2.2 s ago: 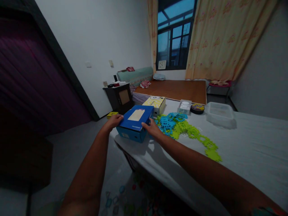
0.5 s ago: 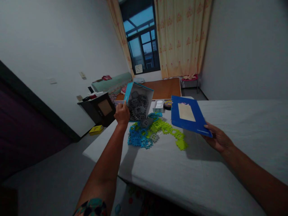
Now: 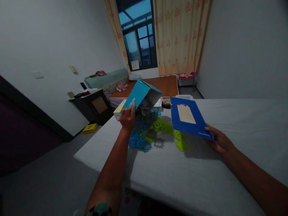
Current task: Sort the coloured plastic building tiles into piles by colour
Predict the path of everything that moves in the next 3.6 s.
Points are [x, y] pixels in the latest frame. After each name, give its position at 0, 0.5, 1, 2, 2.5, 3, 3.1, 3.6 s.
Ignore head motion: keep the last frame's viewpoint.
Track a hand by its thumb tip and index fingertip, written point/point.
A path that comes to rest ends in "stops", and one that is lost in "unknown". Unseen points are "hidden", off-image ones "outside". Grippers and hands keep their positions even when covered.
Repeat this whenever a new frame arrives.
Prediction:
blue shoebox lid: [189, 117] [189, 117] [188, 117] [191, 115] [230, 95] [209, 109] [208, 113] [208, 118]
teal shoebox base: [142, 96] [143, 94] [138, 91] [139, 88] [194, 111] [207, 133] [207, 138] [189, 123]
left hand: [133, 110]/[134, 106] [134, 108]/[135, 104] [128, 106]/[129, 100] [124, 103]/[122, 97] [177, 112]/[176, 106] [187, 111]/[189, 112] [187, 112]/[189, 112] [194, 119]/[190, 115]
right hand: [204, 130]/[200, 122] [204, 130]/[199, 121] [204, 129]/[199, 120] [208, 129]/[203, 119] [245, 117]/[244, 111] [231, 120]/[226, 112] [231, 122]/[228, 114] [227, 128]/[227, 121]

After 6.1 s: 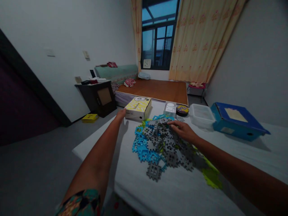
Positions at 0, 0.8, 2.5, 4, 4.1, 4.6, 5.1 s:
yellow cartoon shoebox lid: [139, 107] [140, 107] [227, 112] [273, 135] [275, 136] [271, 136] [242, 141]
white shoebox base: hidden hidden [144, 100] [180, 102] [182, 103] [133, 105] [155, 101]
left hand: [127, 106]/[126, 108] [130, 105]/[131, 110] [135, 105]/[131, 99] [167, 124]/[166, 106] [166, 124]/[165, 106] [123, 111]/[117, 106] [138, 125]/[134, 108]
right hand: [172, 127]/[167, 125] [147, 109]/[149, 107] [239, 134]/[238, 129] [261, 156]/[257, 146] [262, 156]/[257, 146] [259, 159]/[253, 146] [245, 160]/[238, 146]

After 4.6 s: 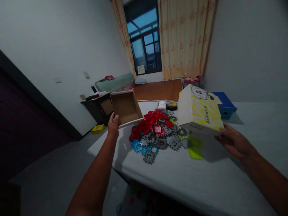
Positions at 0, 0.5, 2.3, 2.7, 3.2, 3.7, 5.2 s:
yellow cartoon shoebox lid: [201, 109] [186, 116] [190, 131] [235, 104] [237, 101] stops
white shoebox base: [126, 109] [139, 102] [190, 153] hidden hidden hidden hidden
left hand: [118, 114]/[114, 111] [130, 122]/[124, 110] unknown
right hand: [219, 129]/[217, 121] [210, 132]/[208, 124] [213, 141]/[206, 135] [263, 118]/[256, 113] unknown

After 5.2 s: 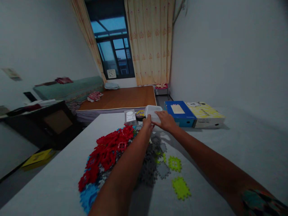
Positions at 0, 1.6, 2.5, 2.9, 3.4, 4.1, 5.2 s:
yellow cartoon shoebox lid: [205, 113] [207, 117] [187, 114] stops
clear plastic tub: [153, 113] [172, 104] stops
pile of coloured plastic tiles: [118, 159] [118, 159] [118, 159] [118, 159] [134, 165] [150, 168] [155, 162]
left hand: [150, 112]/[149, 114] [125, 119]/[121, 118] [113, 120]/[114, 124] [98, 138]/[105, 139] [122, 136]/[126, 136] [168, 135]/[165, 139] [132, 149]/[135, 145]
right hand: [155, 120]/[155, 112] [211, 113]/[212, 116] [200, 111]/[199, 112] [180, 135]/[177, 134] [157, 147]/[154, 140] [174, 151]/[168, 142] [165, 166]/[161, 162]

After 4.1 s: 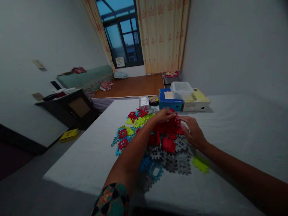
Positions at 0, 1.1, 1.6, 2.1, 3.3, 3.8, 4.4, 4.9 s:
pile of coloured plastic tiles: [160, 139] [164, 136] [169, 138] [170, 138] [171, 139] [174, 139] [169, 138] [171, 137]
left hand: [177, 116]/[173, 120] [144, 127]/[146, 124] [135, 107]/[138, 110] [149, 114]/[148, 111] [159, 104]/[158, 109] [171, 114]/[172, 114] [151, 112]/[153, 115] [158, 176]/[166, 157]
right hand: [181, 128]/[176, 121] [172, 140]/[169, 137] [195, 125]/[189, 121] [191, 125]/[187, 123] [193, 124]/[188, 124] [193, 125]/[188, 124] [195, 123]/[192, 120] [201, 175]/[191, 150]

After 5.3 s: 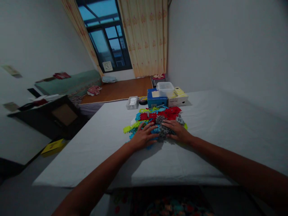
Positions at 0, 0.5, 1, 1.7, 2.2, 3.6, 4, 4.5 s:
yellow cartoon shoebox lid: [178, 97] [178, 97] [178, 97] [178, 97] hidden [172, 96] stops
small grey plastic tile: hidden hidden [153, 118] [192, 107] [190, 105] stops
left hand: [155, 142]/[159, 136] [128, 114]/[130, 111] [126, 120]/[129, 117] [126, 121]/[129, 119] [127, 122]/[131, 120] stops
right hand: [167, 134]/[162, 124] [164, 128]/[161, 120] [158, 122]/[157, 119] [198, 110]/[196, 107] unknown

